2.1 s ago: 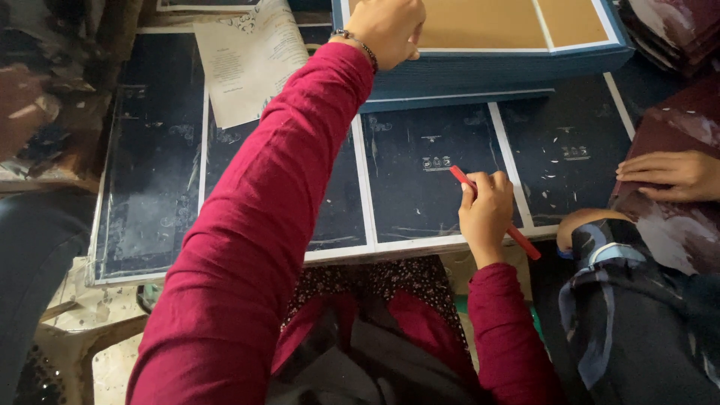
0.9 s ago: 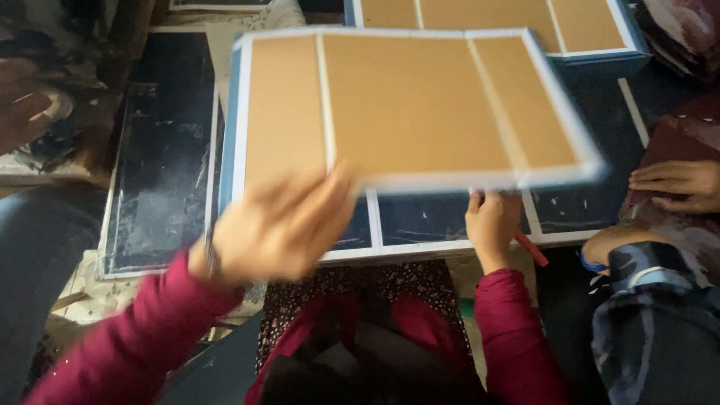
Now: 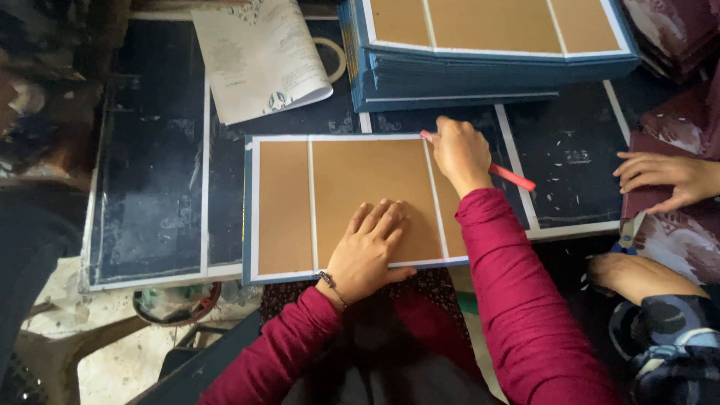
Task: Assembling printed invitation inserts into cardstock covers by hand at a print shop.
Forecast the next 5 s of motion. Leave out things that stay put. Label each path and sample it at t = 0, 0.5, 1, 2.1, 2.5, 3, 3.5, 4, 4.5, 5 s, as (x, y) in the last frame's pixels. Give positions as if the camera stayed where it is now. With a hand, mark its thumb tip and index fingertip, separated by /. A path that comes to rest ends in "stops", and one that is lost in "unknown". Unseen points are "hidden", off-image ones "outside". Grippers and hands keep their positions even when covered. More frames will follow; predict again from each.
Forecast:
red pen-like creasing tool: (478, 161) (521, 259) (516, 266) (376, 176) (363, 159) (392, 197) (398, 228) (359, 264) (369, 324) (467, 277)
blue cardstock cover with brown lining: (362, 206) (364, 194) (368, 194) (362, 189) (370, 186) stops
printed white invitation insert: (261, 56) (261, 56) (261, 56) (261, 56) (261, 56) (247, 47) (205, 22) (273, 131) (437, 287) (405, 221)
left hand: (412, 274)/(409, 220) (412, 259)/(406, 208) (408, 263)/(404, 208) (318, 275)/(308, 211) (296, 226)/(299, 204) (328, 86)/(312, 50) (151, 125)/(145, 121) (231, 240)/(193, 217) (348, 237)/(339, 216) (294, 230)/(294, 228)
right hand: (432, 138)/(440, 139) (456, 228)/(471, 238) (453, 238)/(464, 243) (323, 159)/(336, 164) (313, 141)/(314, 138) (375, 208)/(386, 197) (369, 203)/(363, 195) (335, 233)/(341, 227) (339, 211)/(348, 206) (448, 211)/(448, 192)

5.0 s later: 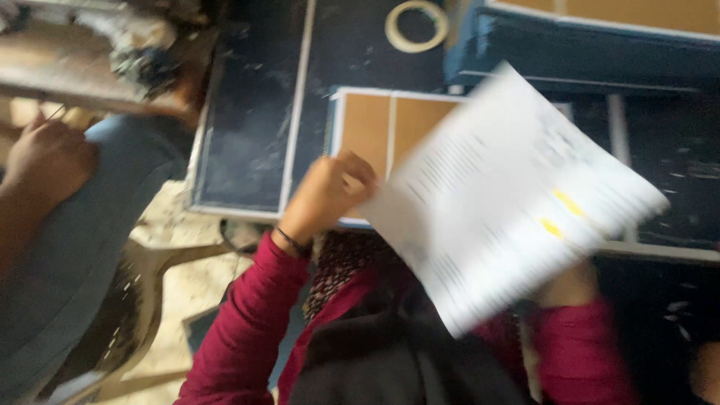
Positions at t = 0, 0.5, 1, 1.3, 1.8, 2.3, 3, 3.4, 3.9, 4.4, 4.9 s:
red pen-like creasing tool: (538, 276) (617, 261) (608, 263) (620, 248) (615, 250) (611, 250) (602, 265) (599, 264) (604, 260) (607, 270) (601, 247)
printed white invitation insert: (506, 197) (470, 147) (467, 155) (469, 151) (447, 157) (445, 159) (446, 164) (438, 171) (441, 170) (449, 166) (443, 165)
left hand: (374, 191)/(374, 189) (320, 196)/(317, 196) (323, 196)/(320, 197) (320, 197)/(320, 197) (321, 202)/(316, 200) (320, 204)/(313, 203) (458, 192)/(455, 132) (559, 182)/(562, 122) (547, 178)/(543, 117) (366, 154)/(340, 107) (415, 246)/(402, 174)
right hand: (531, 203)/(537, 183) (606, 218)/(618, 218) (598, 224)/(609, 222) (596, 230)/(607, 219) (578, 229)/(589, 227) (575, 229)/(584, 228) (571, 238)/(585, 224) (570, 238)/(581, 225) (573, 241)/(584, 224) (581, 237)/(587, 236) (578, 215)/(583, 213)

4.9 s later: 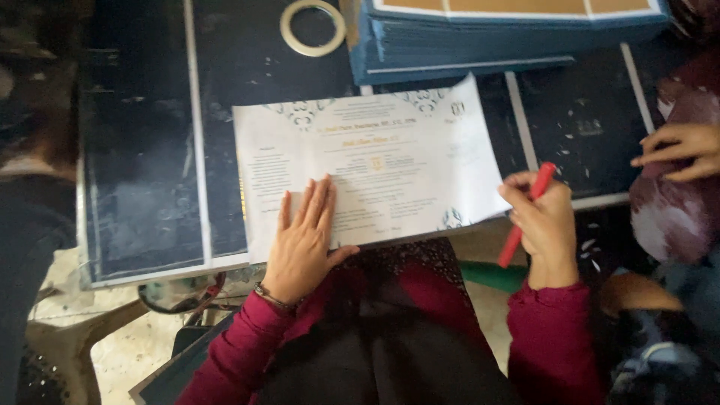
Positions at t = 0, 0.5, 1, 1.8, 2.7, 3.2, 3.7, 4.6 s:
red pen-like creasing tool: (525, 215) (552, 249) (467, 281) (452, 210) (467, 280) (469, 270) (478, 132) (426, 231)
left hand: (363, 256)/(333, 186) (381, 231)/(354, 172) (438, 223)/(422, 161) (438, 225)/(421, 162) (448, 180)/(435, 127) (281, 180)/(240, 146) (274, 197)/(243, 169) (272, 164)/(260, 170)
right hand: (501, 190)/(505, 186) (552, 194)/(556, 199) (449, 239)/(453, 215) (435, 169)/(435, 151) (453, 242)/(452, 218) (453, 230)/(452, 207) (469, 106)/(467, 97) (412, 200)/(409, 180)

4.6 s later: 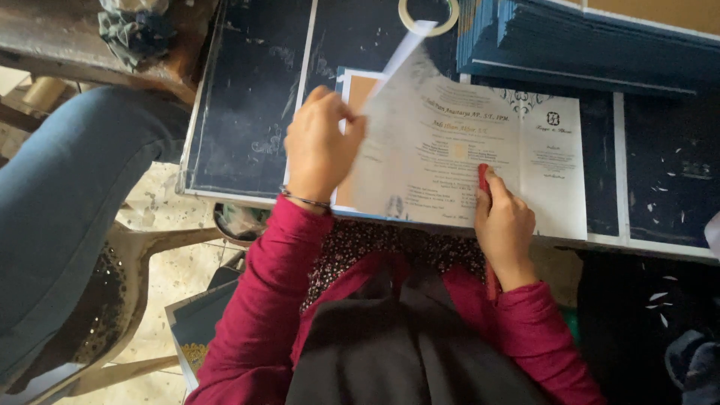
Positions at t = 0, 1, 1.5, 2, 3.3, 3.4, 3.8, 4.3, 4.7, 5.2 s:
red pen-like creasing tool: (487, 231) (399, 166) (400, 128) (386, 260) (485, 223) (556, 233) (507, 251) (621, 221) (606, 179) (594, 132)
printed white invitation insert: (456, 155) (453, 153) (449, 156) (454, 155) (443, 160) stops
left hand: (361, 126)/(350, 128) (336, 141)/(327, 147) (336, 144)/(326, 146) (336, 143)/(327, 144) (324, 146)/(318, 147) (326, 147)/(319, 146) (328, 145)/(318, 134) (311, 136)/(308, 133) stops
right hand: (481, 196)/(483, 177) (395, 126)/(395, 115) (398, 91)/(399, 84) (386, 221)/(392, 193) (487, 201)/(480, 169) (550, 197)/(550, 177) (514, 233)/(507, 193) (587, 200)/(573, 187) (572, 159)/(558, 151) (561, 120)/(547, 104)

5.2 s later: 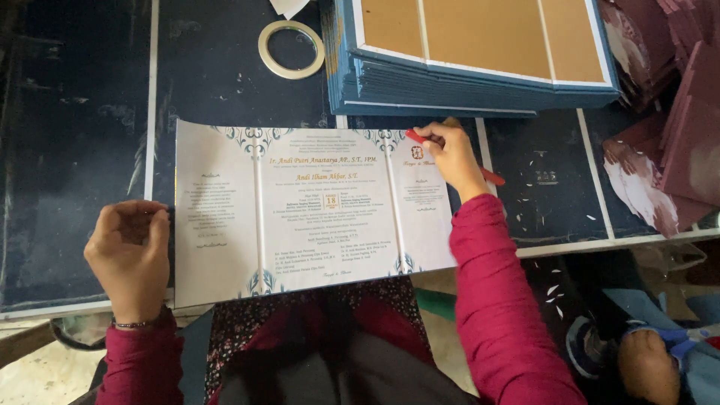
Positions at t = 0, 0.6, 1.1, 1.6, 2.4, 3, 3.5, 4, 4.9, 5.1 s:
red pen-like creasing tool: (456, 158) (442, 156) (435, 217) (399, 272) (342, 189) (295, 202) (282, 270) (273, 255) (240, 157) (264, 177)
printed white invitation insert: (321, 208) (320, 206) (317, 206) (314, 207) (305, 204) (299, 209) (296, 213) (283, 216) (314, 209) (319, 210)
left hand: (157, 212)/(153, 210) (158, 212)/(156, 209) (163, 214)/(157, 206) (177, 216)/(157, 207) (177, 217)/(154, 207) (176, 222)/(154, 212) (181, 282)/(154, 267) (165, 296)/(142, 276) (177, 297)/(168, 273) (165, 295)/(161, 278)
right hand: (427, 148)/(412, 135) (413, 147)/(401, 138) (404, 203)/(416, 208) (364, 266)/(351, 263) (308, 184)/(304, 189) (261, 184)/(253, 205) (242, 268)/(219, 266) (229, 253)/(224, 244) (183, 146)/(171, 138) (245, 159)/(222, 131)

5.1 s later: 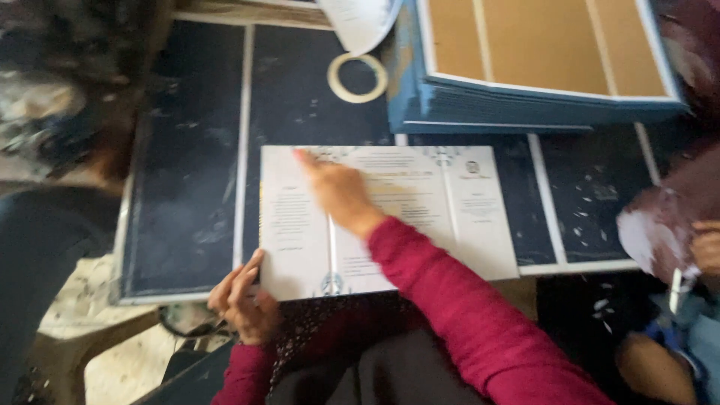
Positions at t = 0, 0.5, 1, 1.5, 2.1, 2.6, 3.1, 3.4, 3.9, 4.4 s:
red pen-like creasing tool: (335, 189) (387, 183) (479, 190) (297, 245) (488, 335) (366, 335) (348, 347) (497, 339) (529, 324) (547, 246)
left hand: (257, 287)/(254, 272) (257, 287)/(258, 270) (260, 292)/(259, 269) (247, 281)/(244, 270) (311, 229)/(282, 181) (306, 225)/(280, 180) (305, 228)/(279, 179) stops
right hand: (320, 173)/(302, 149) (386, 154)/(383, 170) (474, 158)/(474, 144) (283, 234)/(253, 221) (472, 297)/(475, 270) (351, 306)/(337, 277) (334, 315)/(324, 286) (482, 294)/(484, 267) (519, 287)/(521, 260) (517, 225)/(504, 213)

